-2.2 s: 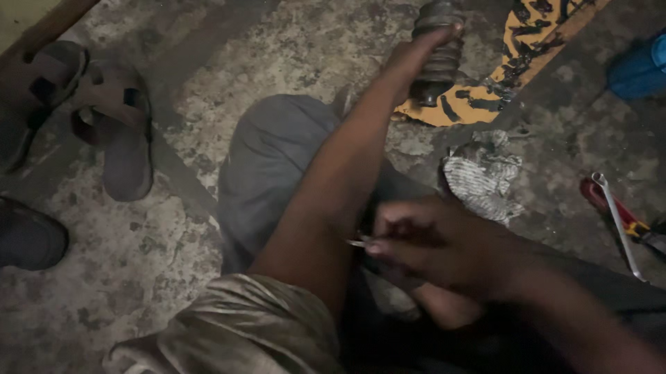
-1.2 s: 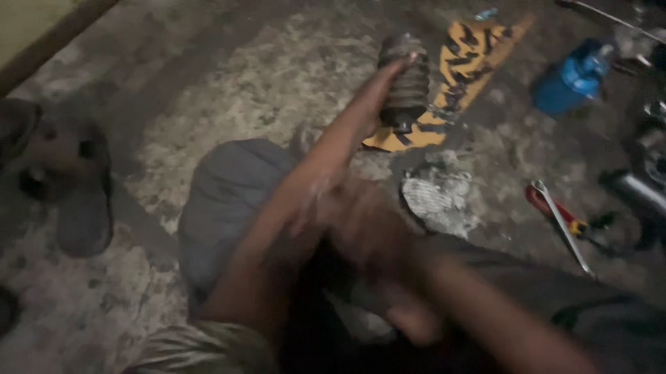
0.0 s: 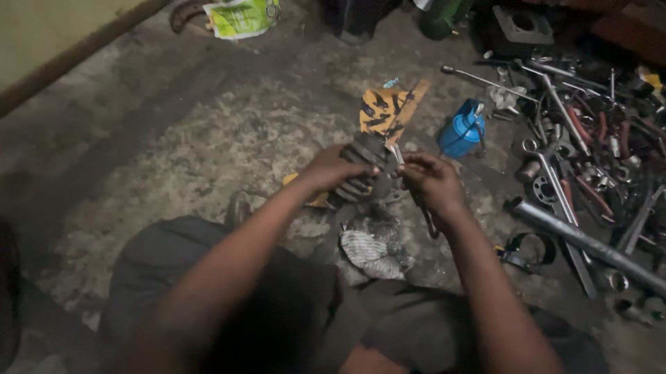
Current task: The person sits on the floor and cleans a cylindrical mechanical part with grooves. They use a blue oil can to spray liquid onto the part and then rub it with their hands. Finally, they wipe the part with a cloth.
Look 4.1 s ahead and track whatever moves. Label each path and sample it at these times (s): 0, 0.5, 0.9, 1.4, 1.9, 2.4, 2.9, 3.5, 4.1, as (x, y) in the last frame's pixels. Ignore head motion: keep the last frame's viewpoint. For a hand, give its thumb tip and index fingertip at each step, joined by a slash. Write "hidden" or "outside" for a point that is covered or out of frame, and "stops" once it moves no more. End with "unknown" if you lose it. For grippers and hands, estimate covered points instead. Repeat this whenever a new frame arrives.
ribbed dark cylindrical part: (360, 171) (359, 168) (359, 161) (359, 160) (357, 173) (349, 179) (352, 185) (351, 188) (340, 174)
thin metal knife: (414, 189) (406, 168) (411, 163) (421, 160) (433, 161) (466, 164) (477, 162) (481, 164) (472, 168)
left hand: (374, 172)/(368, 160) (376, 166)/(369, 157) (370, 155)/(364, 146) (368, 156)/(367, 142) (368, 161)/(372, 155) (368, 171)/(358, 172) (368, 174)/(362, 177) (369, 181)/(362, 185) (349, 156)/(350, 165)
right hand: (403, 170)/(404, 162) (410, 174)/(405, 162) (415, 168)/(411, 157) (418, 166)/(412, 154) (416, 169)/(408, 156) (424, 172)/(412, 164) (431, 180)/(419, 174) (433, 183)/(416, 172) (425, 193)/(401, 178)

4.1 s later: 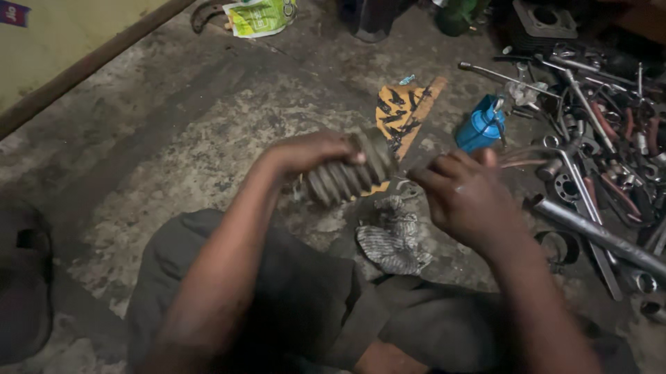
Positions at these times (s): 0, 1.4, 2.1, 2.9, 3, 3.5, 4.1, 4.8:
ribbed dark cylindrical part: (349, 169) (395, 142) (392, 129) (390, 145) (392, 144) (380, 136) (382, 144) (391, 161)
thin metal knife: (484, 164) (426, 172) (435, 159) (412, 169) (413, 168) (434, 161) (410, 168) (435, 159)
left hand: (359, 152)/(359, 160) (406, 177)/(369, 133) (407, 159)/(379, 122) (399, 173)/(382, 132) (399, 173)/(381, 132) (381, 133)/(384, 131) (391, 146)/(387, 134) (400, 171)/(392, 145)
right hand: (435, 189)/(410, 174) (428, 181)/(421, 166) (430, 167)/(433, 154) (414, 172)/(417, 162) (414, 171)/(419, 163) (431, 161)/(434, 160) (411, 169)/(413, 166) (432, 163)/(438, 159)

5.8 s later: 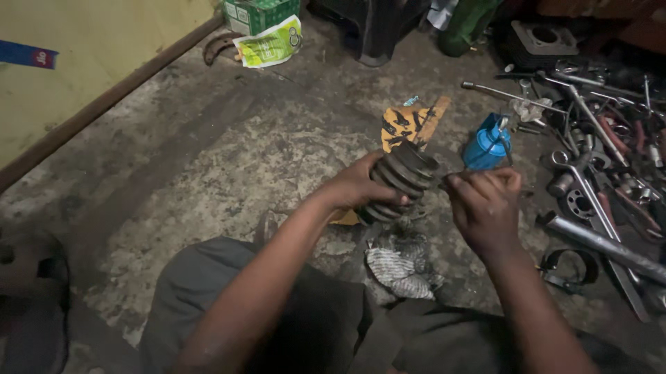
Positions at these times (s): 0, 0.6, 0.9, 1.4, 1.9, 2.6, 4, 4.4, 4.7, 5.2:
ribbed dark cylindrical part: (398, 183) (390, 185) (393, 179) (393, 163) (384, 163) (393, 170) (401, 177) (406, 178) (408, 179) (406, 201)
thin metal knife: (456, 183) (432, 199) (426, 199) (440, 195) (435, 179) (433, 182) (429, 198) (448, 190) (437, 191) (451, 193)
left hand: (403, 202)/(395, 156) (387, 204)/(384, 169) (390, 209)/(381, 165) (398, 191)/(373, 141) (387, 193)/(374, 144) (400, 197)/(384, 152) (389, 203)/(393, 156) (398, 204)/(396, 157) (391, 201)/(400, 159) (381, 214)/(418, 176)
right hand: (451, 189)/(450, 179) (438, 209)/(430, 198) (427, 213)/(426, 208) (441, 197)/(445, 187) (437, 188)/(438, 175) (433, 189)/(436, 180) (427, 200)/(430, 197) (445, 192)/(447, 185) (436, 197)/(437, 185) (455, 201)/(441, 190)

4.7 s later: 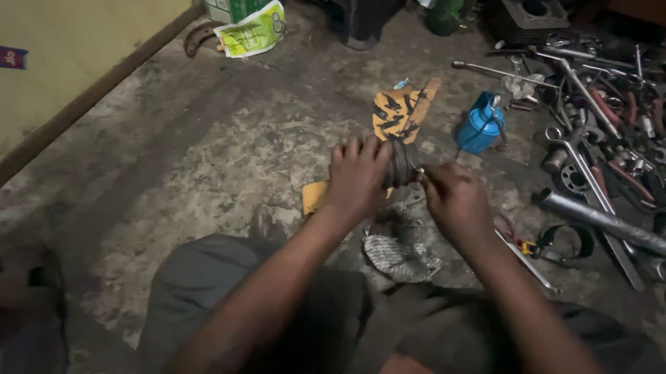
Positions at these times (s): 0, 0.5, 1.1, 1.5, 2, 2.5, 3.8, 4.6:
ribbed dark cylindrical part: (395, 164) (395, 187) (395, 190) (393, 185) (390, 182) (384, 166) (399, 186) (400, 186)
thin metal knife: (426, 176) (439, 176) (488, 166) (487, 169) (485, 170) (472, 167) (499, 186) (497, 185)
left hand: (380, 188)/(387, 145) (371, 201)/(406, 161) (371, 199)/(404, 166) (374, 197)/(402, 160) (377, 201)/(401, 158) (368, 186)/(392, 142) (377, 186)/(404, 161) (381, 188)/(411, 159)
right hand: (424, 182)/(425, 169) (444, 184)/(430, 174) (448, 186)/(427, 176) (448, 183)/(428, 171) (438, 181)/(423, 171) (438, 177)/(426, 168) (433, 182)/(422, 175) (441, 187)/(429, 181)

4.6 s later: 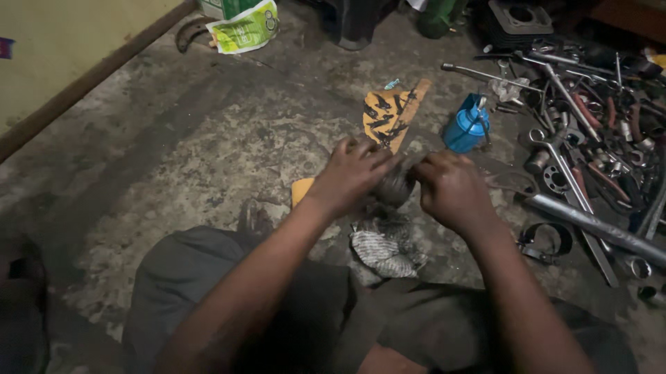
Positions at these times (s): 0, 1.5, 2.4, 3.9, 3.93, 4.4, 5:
ribbed dark cylindrical part: (389, 182) (373, 159) (346, 139) (337, 132) (337, 134) (356, 137) (329, 151)
thin metal knife: (484, 181) (457, 182) (399, 164) (455, 217) (457, 216) (447, 233) (447, 233)
blue oil can: (467, 127) (467, 127) (467, 127) (467, 127) (467, 127) (467, 127) (440, 115)
left hand: (371, 183)/(400, 154) (358, 181)/(368, 121) (352, 126)/(346, 128) (352, 134)/(349, 125) (353, 136)/(351, 127) (371, 134)/(370, 133) (341, 152)/(335, 144)
right hand: (430, 183)/(418, 176) (404, 184)/(393, 177) (413, 175)/(406, 166) (473, 239)/(491, 229) (473, 230)/(490, 220) (483, 126)/(506, 106) (455, 103)/(442, 84)

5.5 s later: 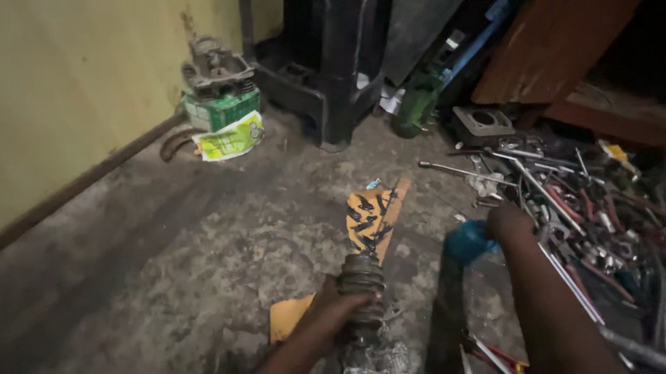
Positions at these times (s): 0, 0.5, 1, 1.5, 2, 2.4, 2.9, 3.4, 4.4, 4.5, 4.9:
ribbed dark cylindrical part: (361, 296) (367, 282) (363, 274) (355, 261) (349, 254) (350, 258) (353, 268) (355, 265) (354, 268) (354, 267) (341, 255)
blue oil can: (469, 241) (484, 249) (481, 250) (475, 260) (474, 338) (495, 349) (508, 351) (509, 344) (501, 349) (496, 350) (448, 337)
left hand: (375, 299)/(366, 283) (384, 281)/(377, 269) (376, 274)/(375, 266) (359, 239)/(367, 251) (327, 227)/(354, 236) (336, 231)/(354, 241) (338, 234)/(358, 246) (338, 232)/(357, 245) (341, 232)/(360, 242) (338, 230)/(362, 246) (316, 222)/(352, 236)
right hand: (492, 232)/(500, 221) (508, 248)/(513, 238) (520, 251)/(523, 257) (520, 242)/(517, 244) (544, 307)/(529, 306) (553, 325)/(545, 325) (561, 324)/(556, 328) (569, 314)/(568, 344) (555, 320)/(560, 345) (555, 312)/(555, 336) (523, 317)/(507, 318)

